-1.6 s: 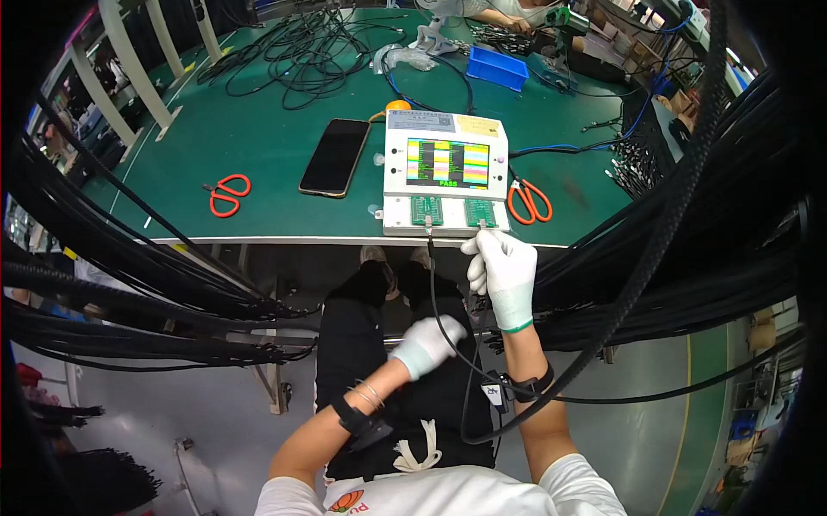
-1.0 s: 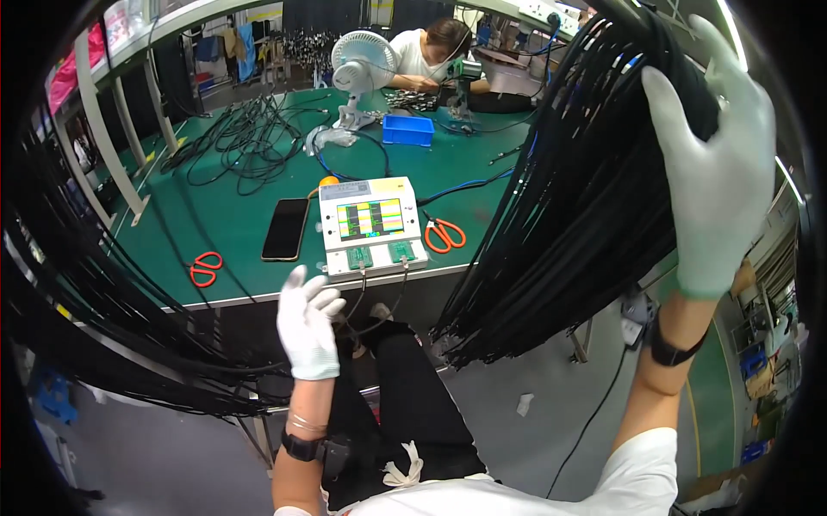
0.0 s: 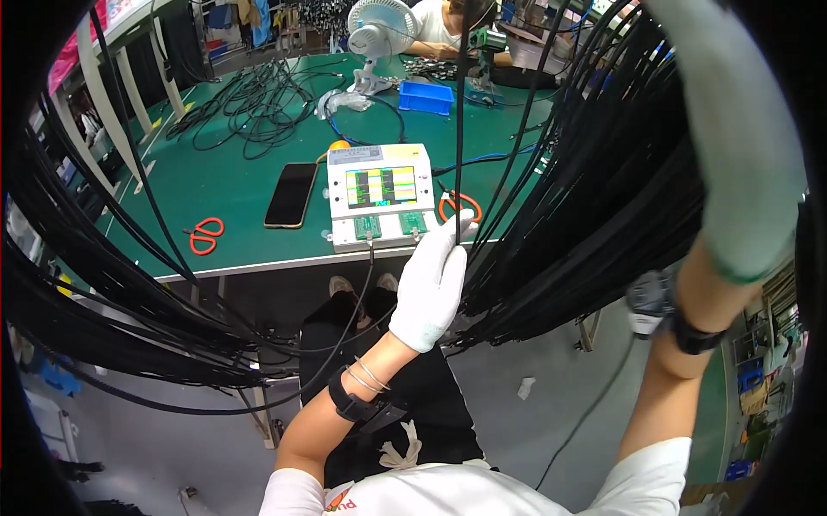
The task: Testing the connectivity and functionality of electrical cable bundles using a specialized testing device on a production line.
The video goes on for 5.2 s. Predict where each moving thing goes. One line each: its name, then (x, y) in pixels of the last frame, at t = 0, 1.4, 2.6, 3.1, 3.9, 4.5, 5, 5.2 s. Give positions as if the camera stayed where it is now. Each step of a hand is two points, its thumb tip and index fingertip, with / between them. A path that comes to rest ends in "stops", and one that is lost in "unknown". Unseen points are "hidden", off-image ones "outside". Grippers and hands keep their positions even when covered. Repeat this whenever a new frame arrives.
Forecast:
black braided cable: (310, 384) (283, 405) (208, 166) (208, 166) (208, 166) (208, 166) hidden hidden
black braided cable: (460, 129) (532, 330) (522, 317) (534, 324) (557, 258) (288, 313) stops
black braided cable: hidden hidden hidden hidden hidden (467, 122) (473, 173) (507, 261)
left hand: (461, 253)/(465, 217) (391, 291)/(384, 275) (380, 252)/(384, 269) (377, 245)/(377, 266) (383, 319)/(365, 280) (448, 244)/(440, 199) (410, 317)/(427, 322) (411, 311)/(423, 316)

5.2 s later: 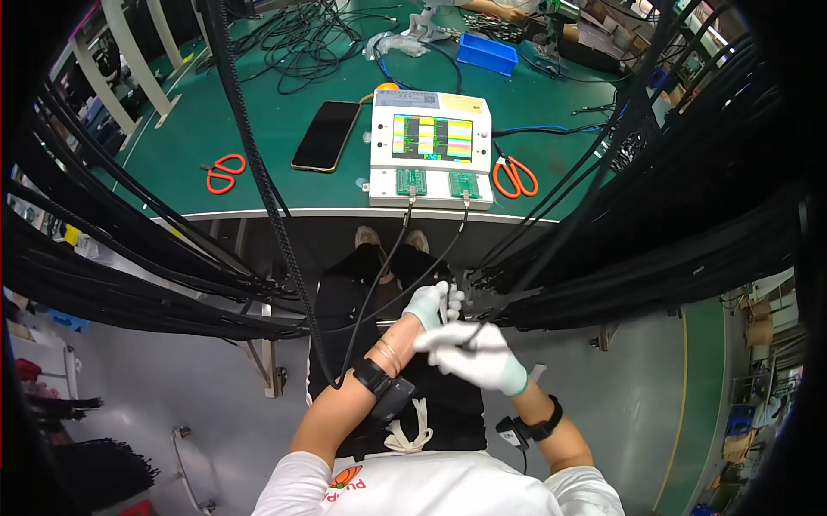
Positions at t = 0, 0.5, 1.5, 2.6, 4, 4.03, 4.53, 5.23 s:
black braided cable: (556, 245) (570, 292) (580, 306) (573, 297) (342, 175) (343, 183) (307, 363) (307, 363)
black braided cable: hidden hidden hidden hidden (584, 55) (572, 57) (559, 156) (482, 238)
left hand: (440, 278)/(452, 286) (449, 296)/(455, 287) (412, 212)/(433, 233) (396, 212)/(435, 224) (331, 255)/(353, 254) (333, 264)/(353, 261) (432, 341)/(453, 351) (450, 316)/(463, 320)
right hand: (440, 352)/(424, 334) (478, 251)/(462, 246) (481, 224)/(469, 221) (472, 210)/(475, 223) unknown

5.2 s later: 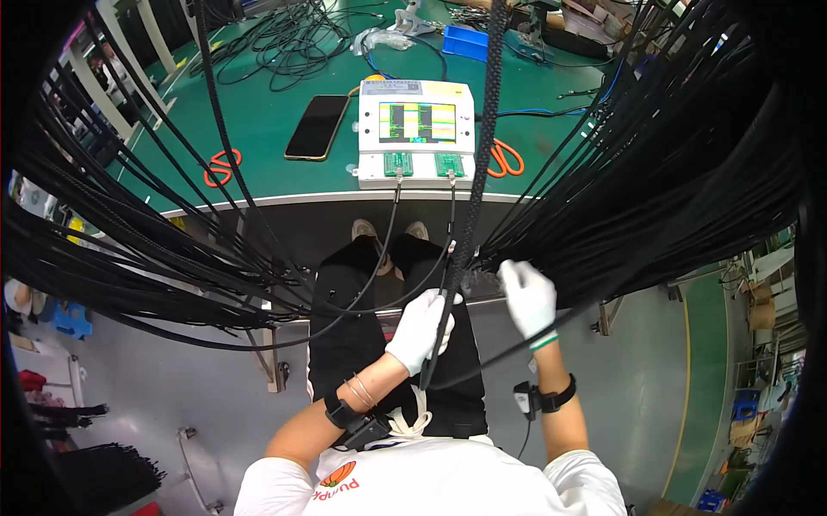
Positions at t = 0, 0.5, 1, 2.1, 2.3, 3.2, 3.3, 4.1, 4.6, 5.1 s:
black braided cable: (304, 341) (305, 315) (299, 314) (294, 142) (294, 142) (294, 142) (294, 142) hidden hidden hidden
black braided cable: (472, 219) (461, 162) (472, 241) (497, 284) (481, 276) (400, 274) (400, 273) (356, 191) (360, 284) (360, 284)
black braided cable: hidden hidden hidden hidden hidden hidden hidden hidden (596, 98) (549, 149)
left hand: (444, 297)/(457, 301) (389, 196)/(388, 195) (427, 221)/(421, 213) (409, 195)/(418, 206) (402, 188)/(413, 202) (324, 228)/(336, 239) (306, 233)/(314, 241) (389, 266)/(386, 232) (469, 188)/(461, 143) (440, 270)/(457, 283)
right hand: (503, 267)/(500, 270) (465, 196)/(459, 202) (449, 211)/(441, 198) (456, 217)/(453, 188) (477, 200)/(452, 201) (456, 190)/(456, 196) (456, 191)/(457, 198) (586, 148)/(600, 126) unknown

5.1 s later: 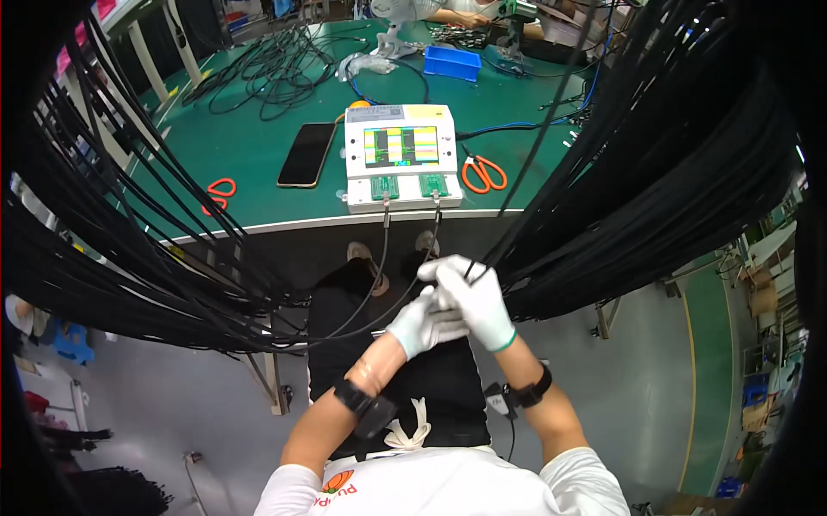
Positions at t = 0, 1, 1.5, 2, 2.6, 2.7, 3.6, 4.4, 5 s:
black braided cable: (336, 333) (394, 283) (397, 261) (297, 321) (294, 315) (297, 317) (277, 324) (283, 317) hidden
black braided cable: (530, 161) (509, 270) (480, 264) (474, 264) (476, 260) (478, 258) (473, 259) (523, 299) hidden
left hand: (433, 286)/(450, 298) (389, 214)/(398, 226) (394, 225)/(404, 236) (396, 222)/(406, 232) (396, 218)/(405, 224) (396, 215)/(405, 221) (404, 263)/(413, 279) (420, 291)/(422, 306) (384, 264)/(398, 251)
right hand: (440, 277)/(426, 276) (444, 204)/(435, 213) (451, 225)/(452, 210) (452, 216)/(435, 224) (442, 215)/(429, 219) (443, 214)/(431, 217) (452, 209)/(435, 215) (452, 205)/(439, 207) (533, 196)/(534, 174)

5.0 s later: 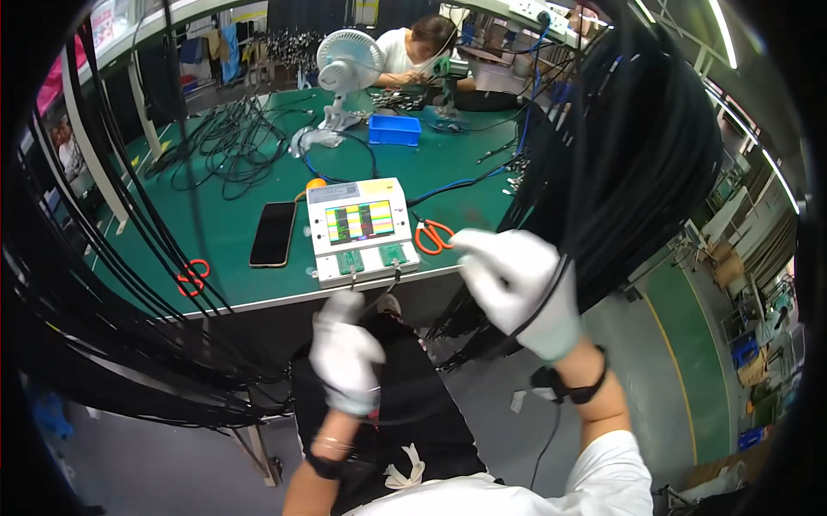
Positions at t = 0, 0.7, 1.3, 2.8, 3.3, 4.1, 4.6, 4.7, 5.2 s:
black braided cable: (558, 284) (400, 361) (169, 251) (198, 273) (194, 273) (215, 232) stops
black braided cable: hidden (497, 167) (383, 172) (391, 295) (501, 315) (418, 340) (342, 359) (324, 358) (350, 340)
left hand: (360, 331)/(370, 317) (352, 272)/(381, 274) (388, 245)/(407, 240) (355, 271)/(365, 284) (374, 283)/(384, 287) (351, 272)/(375, 279) (383, 334)/(393, 344) (419, 371)/(421, 374) (427, 397)/(430, 393)
right hand: (484, 253)/(483, 234) (671, 3)/outside outside (403, 265)/(394, 283) (401, 318)/(394, 317) (400, 283)/(394, 289) (399, 273)/(403, 278) stops

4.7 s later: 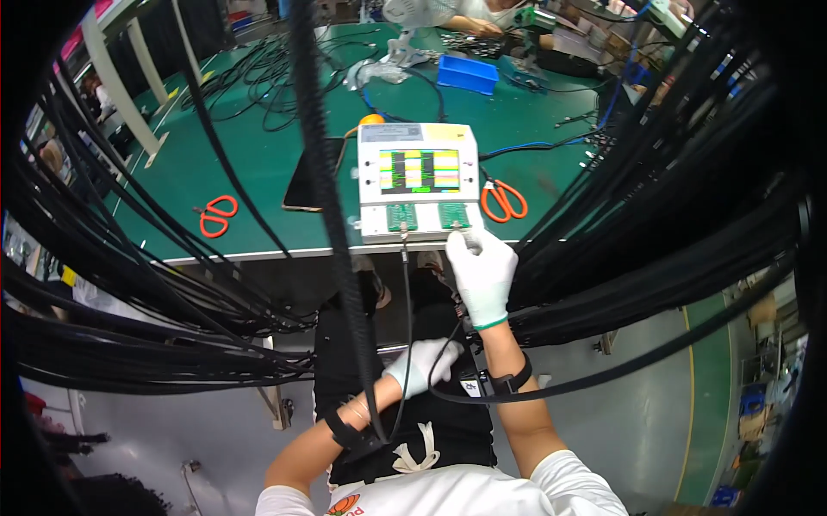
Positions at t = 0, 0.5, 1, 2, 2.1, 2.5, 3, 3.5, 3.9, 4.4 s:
black braided cable: (355, 322) (388, 307) (349, 301) (213, 173) (213, 173) (213, 173) (213, 173) (317, 376) (311, 366) (252, 196)
black braided cable: hidden hidden hidden hidden (515, 130) (515, 162) (441, 277) (457, 271) (422, 283) (552, 317)
left hand: (455, 345)/(456, 347) (457, 372)/(461, 367) (484, 373)/(483, 349) (484, 219)/(498, 197) (488, 227)/(502, 205) (438, 319)/(452, 326) (455, 328)/(465, 333) (401, 244)/(402, 255) (423, 263)/(414, 253) (418, 252)/(417, 266)

